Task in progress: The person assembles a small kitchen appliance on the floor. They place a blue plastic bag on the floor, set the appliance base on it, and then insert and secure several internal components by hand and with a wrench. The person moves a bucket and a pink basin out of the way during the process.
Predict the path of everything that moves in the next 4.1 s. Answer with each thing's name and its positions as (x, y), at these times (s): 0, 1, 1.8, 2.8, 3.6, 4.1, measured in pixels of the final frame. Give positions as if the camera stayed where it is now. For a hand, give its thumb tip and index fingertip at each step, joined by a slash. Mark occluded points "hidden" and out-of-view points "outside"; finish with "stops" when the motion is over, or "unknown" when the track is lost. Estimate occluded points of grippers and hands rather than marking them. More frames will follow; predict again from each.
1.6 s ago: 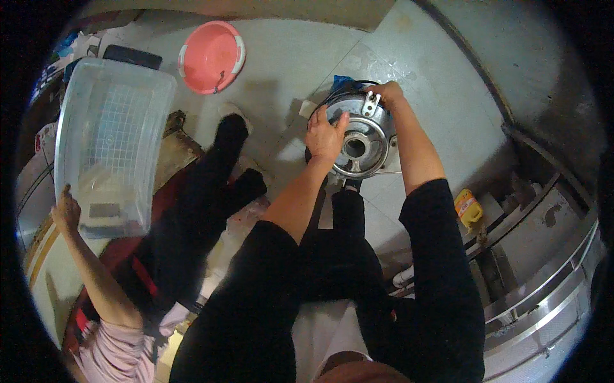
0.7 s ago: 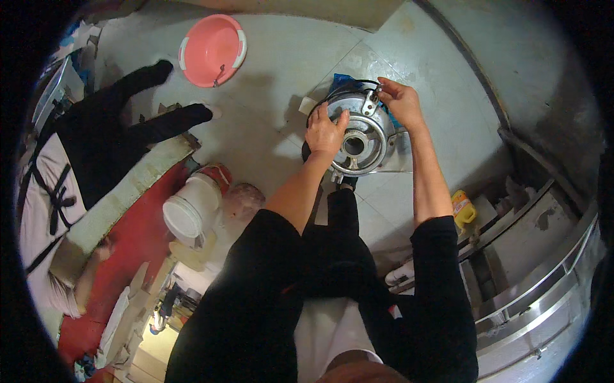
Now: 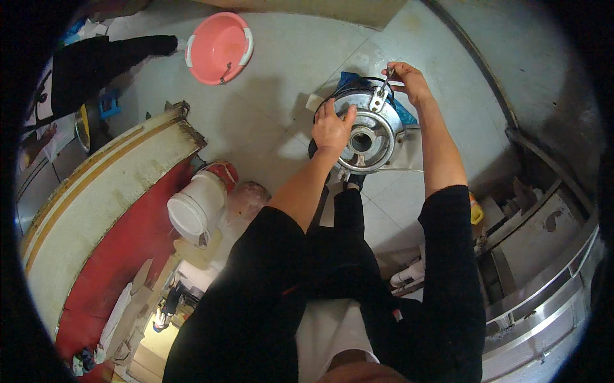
metal wing-nut clamp bolt: (390, 74) (389, 82) (382, 79) (376, 69) (378, 84) (379, 86)
right hand: (391, 64)/(388, 67) (392, 88)/(390, 72) (385, 76)/(381, 72) (380, 68)/(376, 61) (376, 77)/(373, 68) (371, 81)/(376, 79)

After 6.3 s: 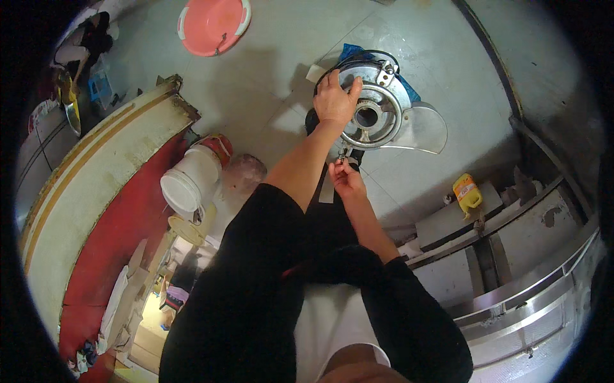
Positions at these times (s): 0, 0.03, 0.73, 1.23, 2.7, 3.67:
right hand: (345, 159)/(341, 161) (345, 160)/(342, 162) (338, 159)/(344, 162) (343, 157)/(349, 160) (353, 148)/(356, 149) (353, 148)/(343, 156)

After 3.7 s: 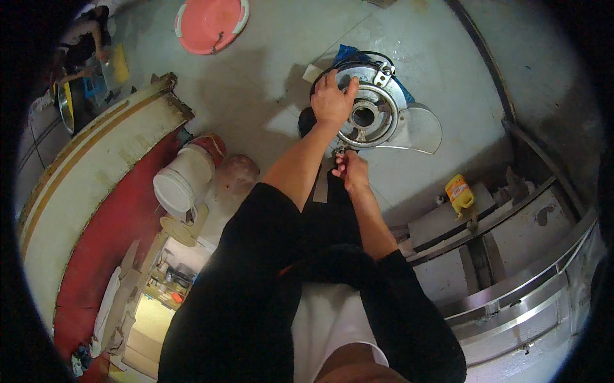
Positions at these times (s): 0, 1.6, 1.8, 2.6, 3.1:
right hand: (349, 148)/(338, 156) (384, 64)/(394, 71) (394, 71)/(390, 81) (389, 64)/(395, 77) (384, 76)/(391, 77)

